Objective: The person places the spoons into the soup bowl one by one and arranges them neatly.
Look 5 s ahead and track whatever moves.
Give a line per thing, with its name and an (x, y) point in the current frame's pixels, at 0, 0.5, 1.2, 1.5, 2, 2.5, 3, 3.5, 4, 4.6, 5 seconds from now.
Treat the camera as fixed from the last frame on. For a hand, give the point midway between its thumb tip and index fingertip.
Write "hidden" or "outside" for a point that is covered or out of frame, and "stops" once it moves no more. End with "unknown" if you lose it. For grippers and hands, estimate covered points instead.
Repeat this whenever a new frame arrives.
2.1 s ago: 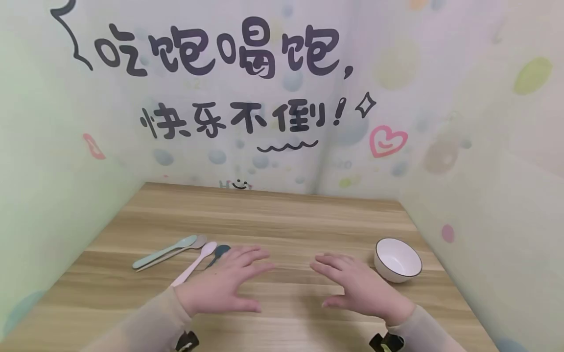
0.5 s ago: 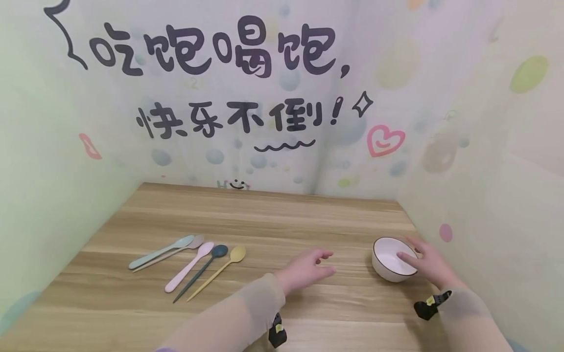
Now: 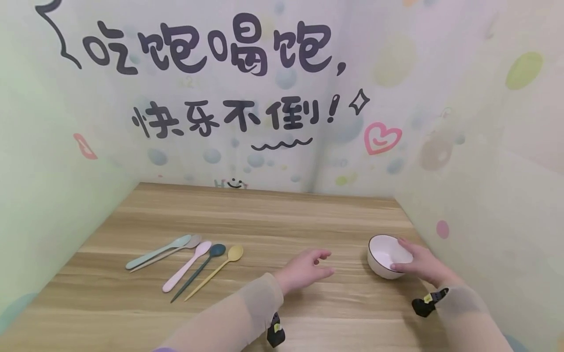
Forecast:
white bowl with dark rim: (389, 256) (366, 257) (333, 258) (321, 258) (300, 258) (281, 256) (266, 256) stops
left hand: (332, 261) (329, 261) (319, 258) (309, 256) (291, 256) (272, 254) (257, 252) stops
right hand: (392, 253) (367, 252) (334, 252) (322, 252) (302, 252) (283, 251) (269, 250) (276, 254) (281, 258) (282, 258) unknown

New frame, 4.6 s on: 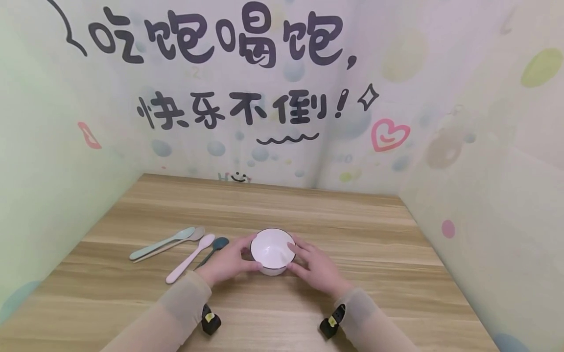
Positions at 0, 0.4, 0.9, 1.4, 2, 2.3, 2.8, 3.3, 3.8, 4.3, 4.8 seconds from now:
yellow spoon: (223, 263) (223, 263) (223, 263) (223, 263) (225, 265) (224, 263) (222, 259) (223, 245) (234, 241) (239, 238) (242, 237)
left hand: (260, 248) (261, 249) (226, 250) (212, 273) (210, 278) (209, 275) (207, 272) (207, 256) (216, 246) (224, 239) (226, 237)

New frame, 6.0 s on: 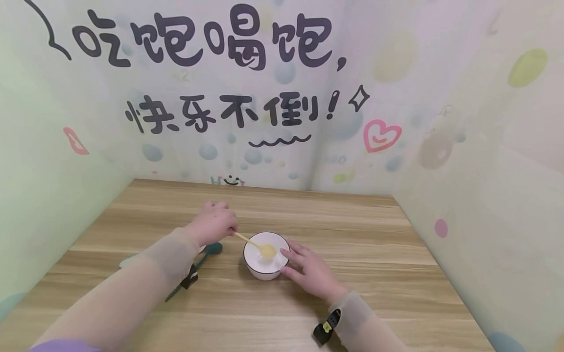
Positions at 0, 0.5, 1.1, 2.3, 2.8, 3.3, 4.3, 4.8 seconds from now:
dark teal spoon: (198, 264) (198, 264) (198, 264) (198, 264) (198, 264) (198, 264) (209, 272) (210, 266)
left hand: (233, 235) (237, 233) (242, 229) (240, 224) (217, 237) (196, 254) (194, 281) (196, 278)

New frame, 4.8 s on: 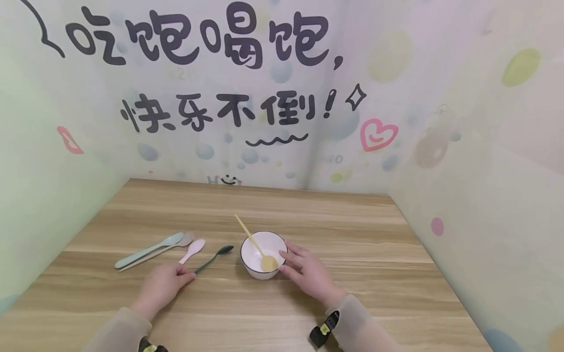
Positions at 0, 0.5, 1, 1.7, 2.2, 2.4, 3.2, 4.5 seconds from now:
dark teal spoon: (206, 265) (204, 264) (203, 264) (205, 267) (206, 263) (207, 260) (225, 242) (246, 248)
left hand: (192, 278) (193, 275) (193, 281) (191, 278) (188, 275) (189, 271) (206, 246) (232, 243)

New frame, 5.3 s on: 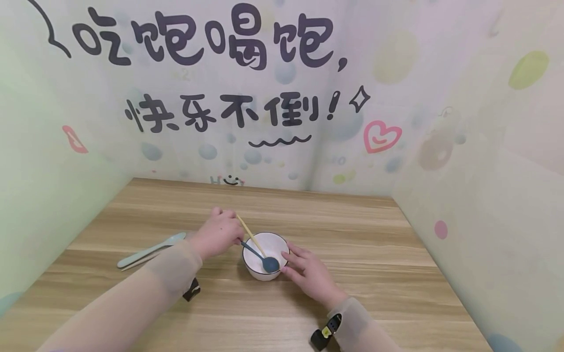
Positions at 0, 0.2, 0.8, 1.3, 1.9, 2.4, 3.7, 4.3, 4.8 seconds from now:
left hand: (240, 244) (241, 243) (243, 240) (244, 235) (243, 233) (232, 235) (204, 236) (186, 251) (182, 258)

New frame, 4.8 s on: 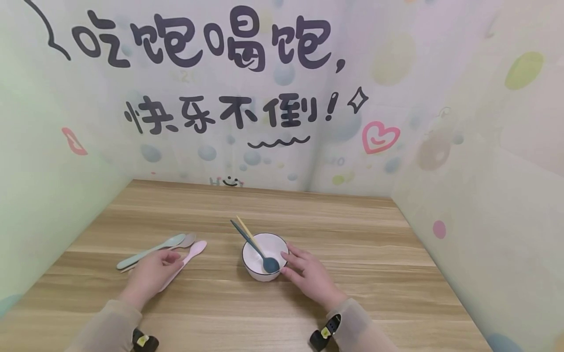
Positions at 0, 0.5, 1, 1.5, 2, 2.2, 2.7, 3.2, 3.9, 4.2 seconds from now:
pink spoon: (185, 262) (183, 264) (189, 266) (192, 265) (188, 260) (188, 260) (187, 260) (187, 259) (188, 257) (189, 248)
left hand: (182, 259) (181, 269) (184, 272) (185, 272) (181, 262) (180, 264) (185, 269) (181, 268) (181, 266) (181, 258)

